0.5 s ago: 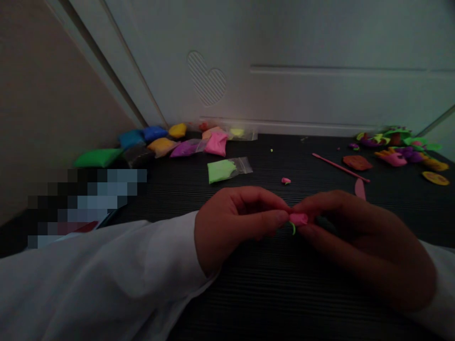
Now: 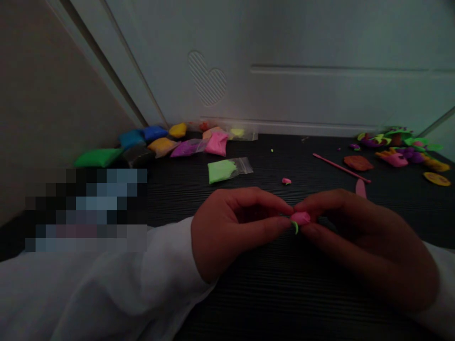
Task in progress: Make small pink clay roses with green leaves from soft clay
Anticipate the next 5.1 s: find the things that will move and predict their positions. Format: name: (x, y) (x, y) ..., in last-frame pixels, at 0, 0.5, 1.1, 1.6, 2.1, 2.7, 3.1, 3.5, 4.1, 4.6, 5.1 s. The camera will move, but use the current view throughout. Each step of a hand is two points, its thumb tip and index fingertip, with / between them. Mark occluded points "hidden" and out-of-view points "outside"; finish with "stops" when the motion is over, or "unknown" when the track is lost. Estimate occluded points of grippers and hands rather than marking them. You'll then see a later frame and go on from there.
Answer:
larger pink clay rose with green leaf: (301, 220) (300, 219) (300, 220) (311, 182) (298, 179) (297, 178) (299, 175) (281, 204) (277, 201) stops
left hand: (293, 223)/(294, 215) (294, 224)/(294, 217) (293, 220)/(297, 218) (286, 213)/(290, 217) (286, 220)/(290, 227) (286, 221)/(290, 226) (282, 212)/(284, 201) (292, 216)/(284, 188) (283, 199)/(275, 179) stops
right hand: (303, 230)/(294, 215) (304, 231)/(295, 215) (305, 232)/(296, 217) (314, 194)/(306, 180) (302, 183)/(297, 180) (303, 179)/(298, 174) (303, 181)/(300, 175) (294, 214)/(281, 203) (298, 173)/(290, 168) (295, 187)/(284, 177) (298, 184)/(284, 178)

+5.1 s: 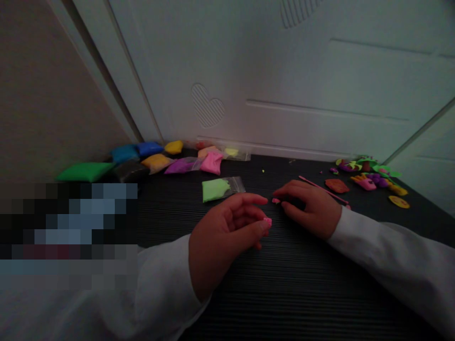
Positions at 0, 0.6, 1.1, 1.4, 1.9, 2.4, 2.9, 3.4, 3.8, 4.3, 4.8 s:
larger pink clay rose with green leaf: (267, 222) (268, 222) (268, 223) (267, 223) (266, 222) (266, 225) (264, 232) (261, 225) (262, 223) (264, 219) (270, 222)
smaller pink clay rose: (276, 201) (276, 198) (281, 203) (276, 218) (276, 218) (276, 222) (276, 229) (283, 211) (284, 196) hidden hidden
left hand: (273, 221)/(267, 204) (273, 223)/(267, 204) (274, 225)/(267, 202) (274, 229)/(267, 201) (272, 225)/(267, 203) (271, 231)/(268, 204) (271, 239)/(275, 209) (269, 231)/(272, 205) (271, 226)/(270, 205) (271, 217)/(262, 192) (275, 226)/(267, 198)
right hand: (286, 205)/(274, 198) (280, 205)/(275, 199) (283, 208)/(278, 203) (279, 224)/(274, 220) (279, 223)/(276, 217) (276, 228)/(275, 221) (277, 238)/(274, 229) (284, 220)/(281, 211) (290, 199)/(286, 195) (292, 217)/(284, 209) (285, 229)/(274, 220)

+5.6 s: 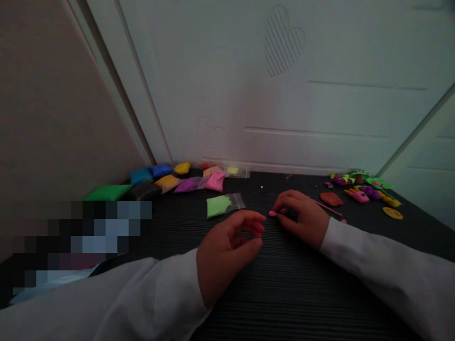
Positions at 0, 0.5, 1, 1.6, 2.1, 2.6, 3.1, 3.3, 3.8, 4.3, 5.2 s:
bag of pink clay: (215, 181) (215, 181) (223, 179) (236, 175) (261, 249) (263, 247) (264, 249) (265, 249) (265, 245) (260, 244) (265, 252)
bag of light green clay: (223, 205) (228, 204) (252, 195) stops
left hand: (263, 241)/(265, 222) (223, 221)/(228, 205) unknown
right hand: (282, 215)/(275, 210) (279, 266)/(266, 261) (251, 340)/(254, 315) (280, 288)/(276, 284) (278, 254)/(275, 262) (277, 285)/(282, 290) (274, 300)/(280, 299) (278, 310)/(281, 308) (273, 305)/(273, 302) (270, 306)/(267, 299) (283, 278)/(278, 287)

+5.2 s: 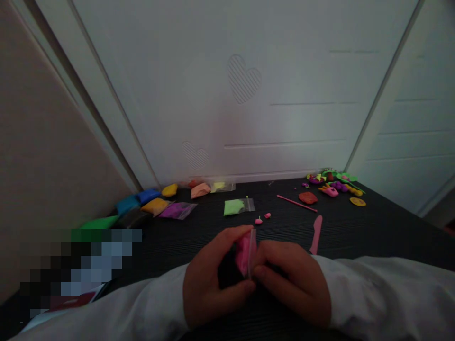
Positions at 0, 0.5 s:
bag of pink clay: (245, 254) (237, 244)
left hand: (249, 281)/(251, 230) (250, 262)/(247, 220)
right hand: (261, 273)/(258, 281) (257, 250)/(251, 257)

